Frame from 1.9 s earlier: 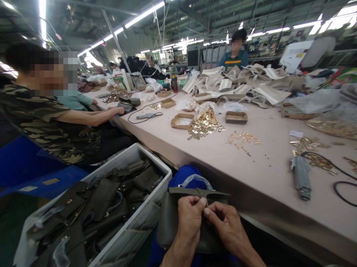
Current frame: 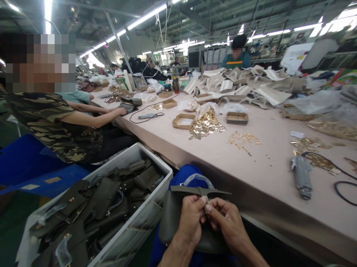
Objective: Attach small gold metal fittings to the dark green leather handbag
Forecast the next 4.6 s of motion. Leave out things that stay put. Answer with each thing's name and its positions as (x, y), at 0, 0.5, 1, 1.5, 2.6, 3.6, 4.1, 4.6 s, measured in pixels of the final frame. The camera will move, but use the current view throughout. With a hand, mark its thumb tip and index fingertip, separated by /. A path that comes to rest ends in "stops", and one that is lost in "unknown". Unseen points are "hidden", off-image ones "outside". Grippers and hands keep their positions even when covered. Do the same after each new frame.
dark green leather handbag: (192, 222) (193, 222) (193, 220) (194, 222) (196, 223) (194, 213) stops
small gold metal fitting: (207, 201) (209, 200) (208, 198) (209, 202) hidden (202, 176) stops
left hand: (208, 196)/(206, 206) (209, 200)/(207, 199) (210, 195)/(207, 198) (211, 198)/(209, 200) (206, 188)/(205, 190) (202, 183)/(205, 178) (200, 181)/(208, 181) (198, 181)/(202, 182)
right hand: (206, 204)/(206, 214) (208, 203)/(208, 214) (206, 201)/(208, 209) (208, 202)/(210, 210) (215, 197)/(202, 194) (203, 171)/(201, 171) (204, 172)/(202, 173) (205, 174)/(201, 177)

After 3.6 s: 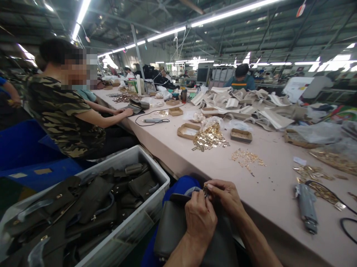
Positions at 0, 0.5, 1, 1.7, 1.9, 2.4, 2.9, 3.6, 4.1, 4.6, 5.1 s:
dark green leather handbag: (194, 232) (195, 234) (195, 235) (195, 234) (196, 235) (196, 235) (197, 235) (197, 236) (199, 238) stops
small gold metal fitting: (206, 191) (208, 193) (207, 194) (207, 194) (207, 196) (207, 198) (207, 198) (208, 198) (209, 198) stops
left hand: (205, 199)/(208, 194) (203, 196)/(211, 198) (200, 196)/(205, 198) (203, 193)/(207, 193) (203, 195)/(207, 196) (204, 194)/(206, 195) (204, 195)/(207, 198) (207, 199)/(209, 199) (209, 202)/(215, 198) (209, 203)/(214, 200) (209, 205)/(212, 200)
right hand: (208, 186)/(204, 186) (209, 188)/(206, 188) (209, 190)/(205, 192) (209, 192)/(204, 191) (208, 193)/(205, 195) (208, 193)/(205, 195) (208, 196)/(206, 200) (208, 194)/(206, 195) stops

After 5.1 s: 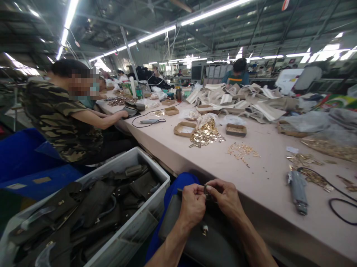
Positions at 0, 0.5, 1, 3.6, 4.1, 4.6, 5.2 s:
dark green leather handbag: (198, 230) (199, 231) (199, 233) (181, 201) (177, 209) (172, 217) (172, 214)
small gold metal fitting: (206, 192) (207, 193) (207, 194) (181, 174) (177, 178) stops
left hand: (206, 197)/(209, 192) (208, 197)/(210, 192) (208, 197)/(209, 191) (177, 178)/(180, 185) (174, 183)/(181, 188) (176, 183)/(183, 184) (178, 183)/(180, 181)

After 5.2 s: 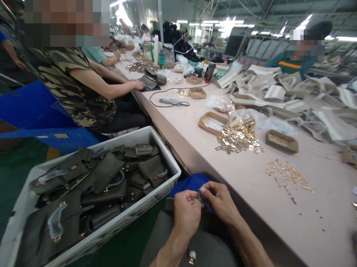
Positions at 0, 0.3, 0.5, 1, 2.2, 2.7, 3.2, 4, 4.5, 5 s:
dark green leather handbag: (190, 245) (188, 247) (187, 249) (195, 219) (195, 221) (190, 239) (187, 248) (186, 250) (188, 250) (188, 248)
small gold metal plate: hidden hidden hidden hidden (228, 164) (215, 184) (200, 192) (198, 197) (198, 196) (200, 194)
left hand: (200, 202)/(203, 200) (199, 203)/(202, 198) (198, 201)/(202, 197) (198, 195)/(199, 194) (198, 195)/(199, 193) (197, 195)/(201, 193) (196, 196)/(205, 192) (200, 202)/(203, 205) (197, 200)/(201, 197) (197, 201)/(200, 194)
right hand: (200, 188)/(203, 197) (198, 187)/(201, 196) (199, 187)/(201, 195) (221, 159)/(221, 162) (231, 167)/(225, 161) (217, 176)/(216, 178) (199, 184)/(200, 189) (199, 188)/(201, 192) (200, 190)/(198, 190) (201, 191)/(199, 188)

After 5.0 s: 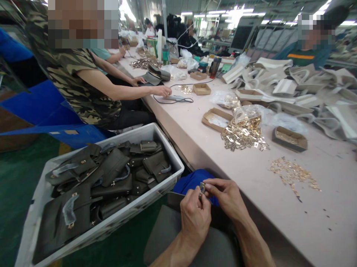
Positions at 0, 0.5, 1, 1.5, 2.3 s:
dark green leather handbag: (191, 237) (190, 238) (191, 237) (191, 238) (193, 245)
left hand: (200, 195)/(203, 188) (202, 197)/(206, 190) (204, 200)/(206, 191) (202, 199)/(202, 187) (204, 194)/(211, 199)
right hand: (204, 185)/(202, 183) (207, 191)/(201, 184) (208, 194)/(204, 191) (206, 190)/(204, 191) (207, 191)/(204, 191)

